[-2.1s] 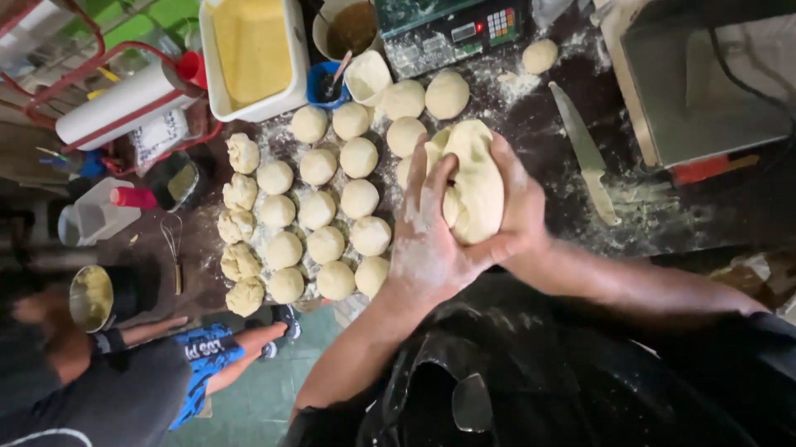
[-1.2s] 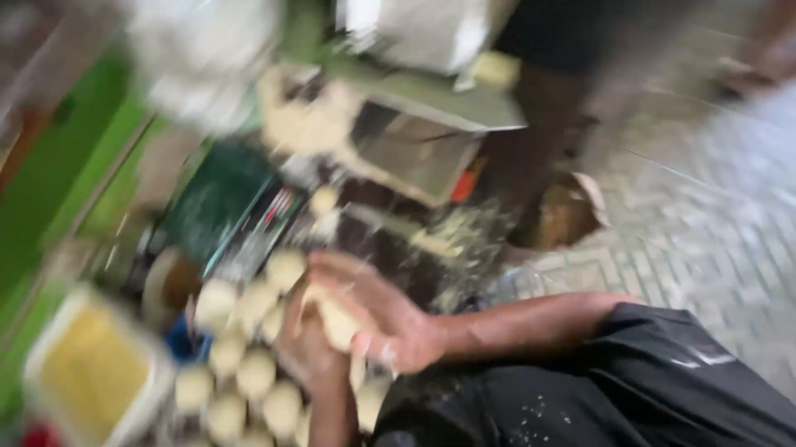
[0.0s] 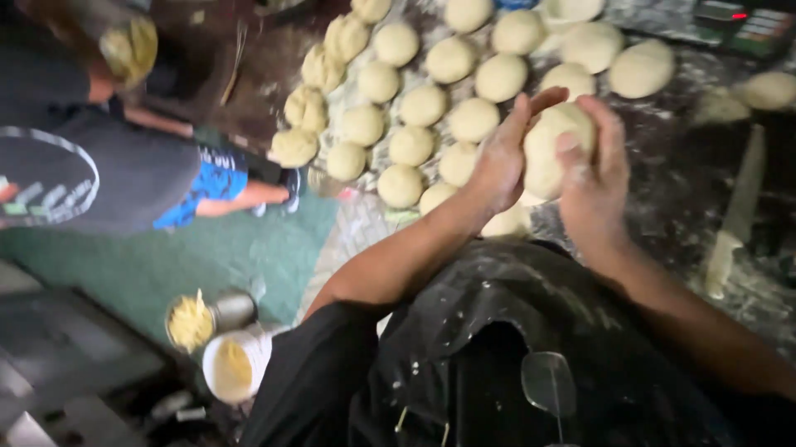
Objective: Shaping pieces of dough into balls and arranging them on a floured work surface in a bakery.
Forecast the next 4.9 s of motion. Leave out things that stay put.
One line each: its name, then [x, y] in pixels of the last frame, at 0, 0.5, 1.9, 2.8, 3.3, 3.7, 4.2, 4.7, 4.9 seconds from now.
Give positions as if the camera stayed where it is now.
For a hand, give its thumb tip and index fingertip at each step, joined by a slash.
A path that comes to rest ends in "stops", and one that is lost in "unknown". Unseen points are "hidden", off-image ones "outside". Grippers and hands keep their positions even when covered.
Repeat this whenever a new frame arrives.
dough ball: [556, 149] [410, 122] outside stops
dough ball: [294, 147] [294, 147] [309, 149] [637, 171] [598, 166] [581, 146] [699, 264] [625, 237] [575, 234]
left hand: [532, 104]/[562, 86] [403, 88]/[411, 96] [299, 151]/[302, 142] [660, 126]/[625, 119] [602, 109]/[595, 124] [591, 93]/[593, 115] [470, 174]/[473, 191] [481, 184]/[477, 195] [489, 195]/[484, 204]
right hand: [569, 137]/[594, 101] [416, 140]/[429, 120] [462, 173]/[470, 166] [679, 137]/[659, 148] [635, 142]/[624, 137] [590, 155]/[625, 122] [656, 272]/[669, 269] [620, 217]/[627, 231] [550, 218]/[563, 211]

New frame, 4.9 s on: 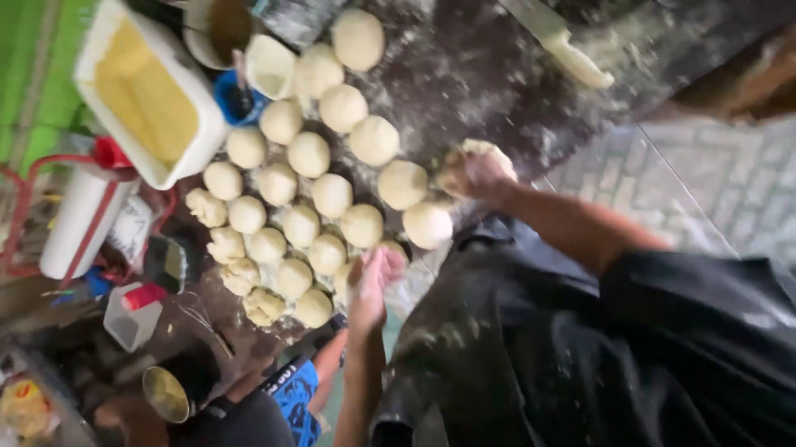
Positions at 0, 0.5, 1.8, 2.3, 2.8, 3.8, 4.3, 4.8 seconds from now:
dough ball: [473, 168] [366, 204] [404, 205] [345, 316] [252, 356] [284, 346] [196, 423] [234, 331]
left hand: [377, 246]/[387, 248] [331, 180]/[353, 175] [335, 173]/[366, 149] [334, 226]/[334, 225] [293, 274]/[285, 260] [334, 302]/[229, 267] [255, 314]/[219, 290] [273, 271]/[283, 253]
right hand: [446, 181]/[447, 165] [370, 186]/[366, 157] [390, 168]/[396, 163] [365, 290]/[318, 223] [384, 150]/[343, 131] [394, 175]/[364, 180] [283, 259]/[282, 249] [265, 289]/[250, 264]

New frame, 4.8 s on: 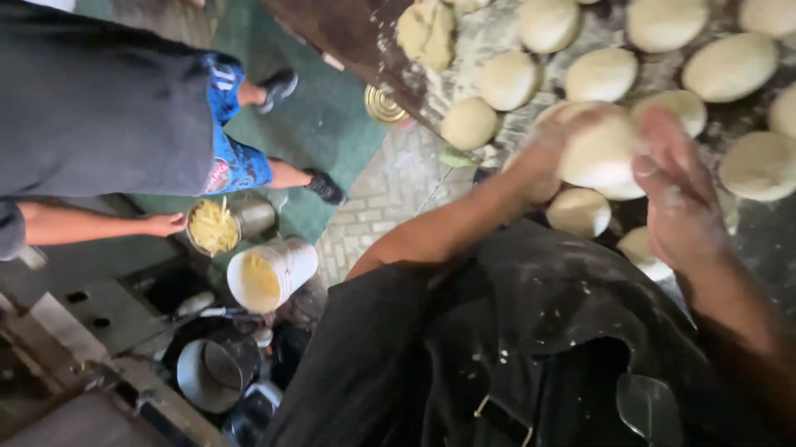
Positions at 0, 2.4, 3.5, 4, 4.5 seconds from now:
dough ball: [599, 149] [399, 79] stops
dough ball: [427, 34] [674, 167] [686, 198] [672, 179] [761, 161]
left hand: [596, 116]/[598, 107] [709, 83]/[727, 91] [744, 134]/[725, 107] [733, 154]/[719, 119] outside/[755, 120]
right hand: [651, 165]/[667, 114] [741, 124]/[741, 108] [764, 147]/[752, 130] [746, 136]/[741, 129] outside

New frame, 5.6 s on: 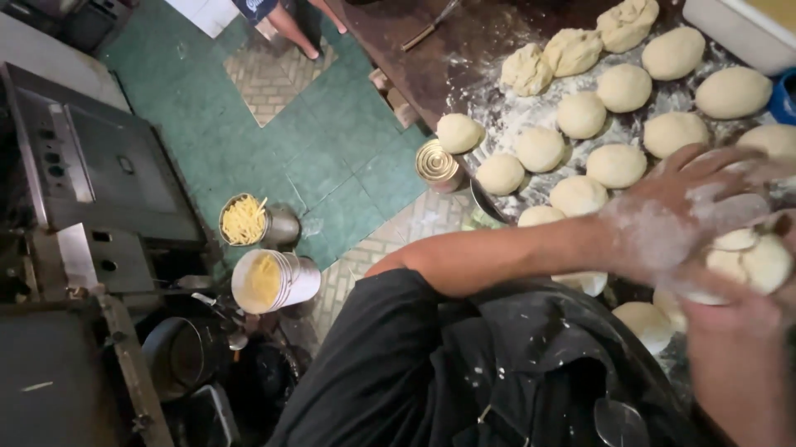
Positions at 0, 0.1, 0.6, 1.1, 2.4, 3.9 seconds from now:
dough ball: [746, 261] [763, 237] [767, 220] [694, 196] [533, 125] [492, 99]
dough ball: [526, 70] [526, 70] [526, 70] [526, 70] [526, 70] [577, 72]
left hand: [763, 307]/[770, 207] [774, 329]/[789, 195] [780, 185]/[791, 159] [699, 172]/[725, 147] [540, 100]/[537, 103] [566, 63]/[579, 68]
right hand: [795, 267]/[771, 230] outside outside/[794, 238] [773, 221]/[745, 145] [554, 91]/[553, 91] [602, 162]/[609, 148]

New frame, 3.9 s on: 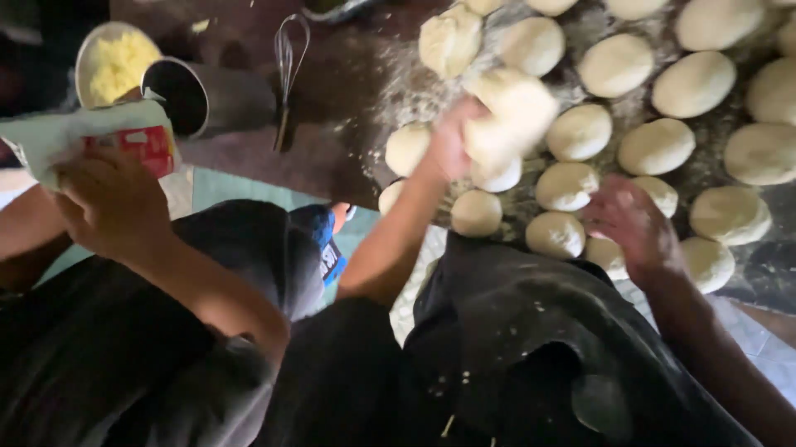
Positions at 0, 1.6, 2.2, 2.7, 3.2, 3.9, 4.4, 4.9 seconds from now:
dough ball: [510, 115] outside [557, 273] [556, 224] outside outside outside outside
left hand: [489, 112]/[501, 99] outside [538, 248]/[549, 230] [537, 189]/[546, 179] outside/[717, 118] outside outside outside
right hand: [618, 216]/[604, 180] outside [617, 153]/[626, 140] [640, 107]/[637, 100] outside outside outside outside

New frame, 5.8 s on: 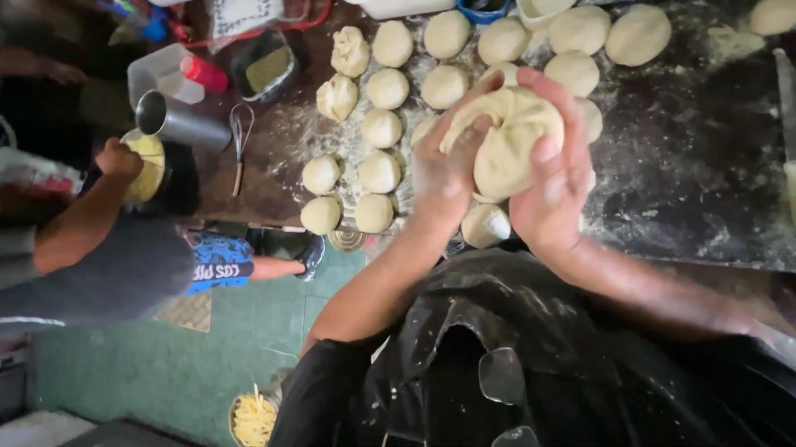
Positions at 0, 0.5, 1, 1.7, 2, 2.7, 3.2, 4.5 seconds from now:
dough ball: [510, 139] [468, 150] [436, 143] [374, 132] [340, 135] [326, 131] stops
dough ball: [337, 97] [337, 97] [337, 97] [337, 97] [337, 97] [344, 88] [458, 123] [516, 135]
left hand: [488, 120]/[496, 85] [448, 132]/[468, 115] [415, 121]/[420, 91] [359, 114]/[386, 115] [336, 126]/[333, 119] [349, 96]/[346, 79] [426, 111]/[433, 99] [507, 78]/[495, 81]
right hand: [552, 141]/[537, 85] [506, 172]/[494, 99] [484, 142]/[451, 96] [367, 119]/[390, 99] [403, 151]/[412, 142] [450, 163]/[451, 156] [487, 118]/[476, 113] [539, 92]/[508, 105]

